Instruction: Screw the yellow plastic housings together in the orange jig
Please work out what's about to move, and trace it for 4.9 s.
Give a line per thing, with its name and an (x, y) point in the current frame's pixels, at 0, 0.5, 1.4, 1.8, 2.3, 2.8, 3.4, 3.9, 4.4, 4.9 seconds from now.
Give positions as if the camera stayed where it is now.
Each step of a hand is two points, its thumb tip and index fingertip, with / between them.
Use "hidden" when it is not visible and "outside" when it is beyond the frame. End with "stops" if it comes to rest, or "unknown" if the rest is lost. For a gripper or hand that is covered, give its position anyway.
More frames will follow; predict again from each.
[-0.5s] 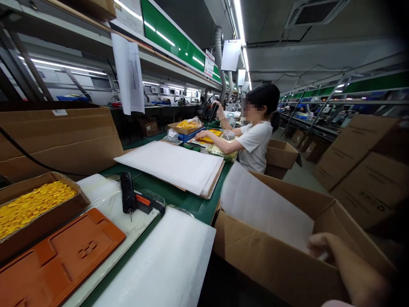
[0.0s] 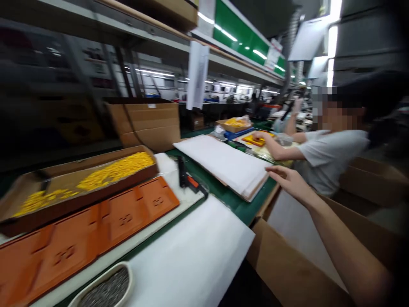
right hand: (271, 176)/(267, 172) (91, 141)/(86, 142) (73, 157)/(70, 159) (71, 159)/(68, 161) (64, 163)/(64, 166) (55, 174)/(56, 176) (24, 243)/(39, 241) (52, 191)/(67, 191) (138, 184)/(134, 185) (145, 195)/(142, 195)

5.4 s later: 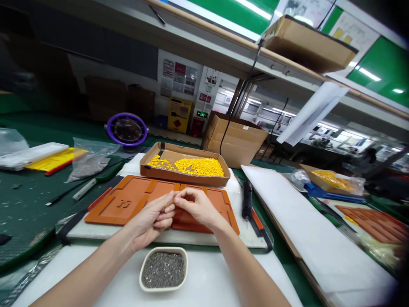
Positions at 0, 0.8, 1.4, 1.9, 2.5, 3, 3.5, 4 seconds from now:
handful of small yellow parts: hidden (156, 208) (164, 216) (160, 212) (140, 196) (133, 197) (142, 202) hidden
left hand: (173, 195)/(175, 198) (164, 192)/(167, 190) (169, 192)/(180, 193) (165, 189)/(174, 190) (140, 175)/(152, 175) (133, 172)/(145, 172) (148, 179)/(158, 180) (138, 187)/(140, 191)
right hand: (177, 199)/(178, 200) (193, 213)/(192, 210) (171, 211)/(170, 207) (189, 191)/(188, 190) (186, 191)/(181, 190) (153, 209)/(150, 207) (142, 205)/(147, 199) (155, 189)/(160, 186)

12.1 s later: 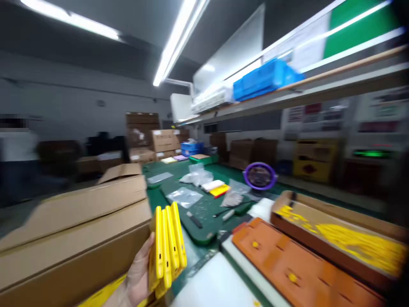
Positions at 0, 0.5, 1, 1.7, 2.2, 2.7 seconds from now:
stack of yellow housings: (166, 247) (346, 235) (383, 285) (396, 288) (371, 277) (370, 274)
left hand: (160, 238)/(171, 238) (325, 217)/(329, 211) (350, 256)/(350, 248) (342, 244)/(352, 243) (342, 245)/(350, 241) (333, 238)/(342, 236)

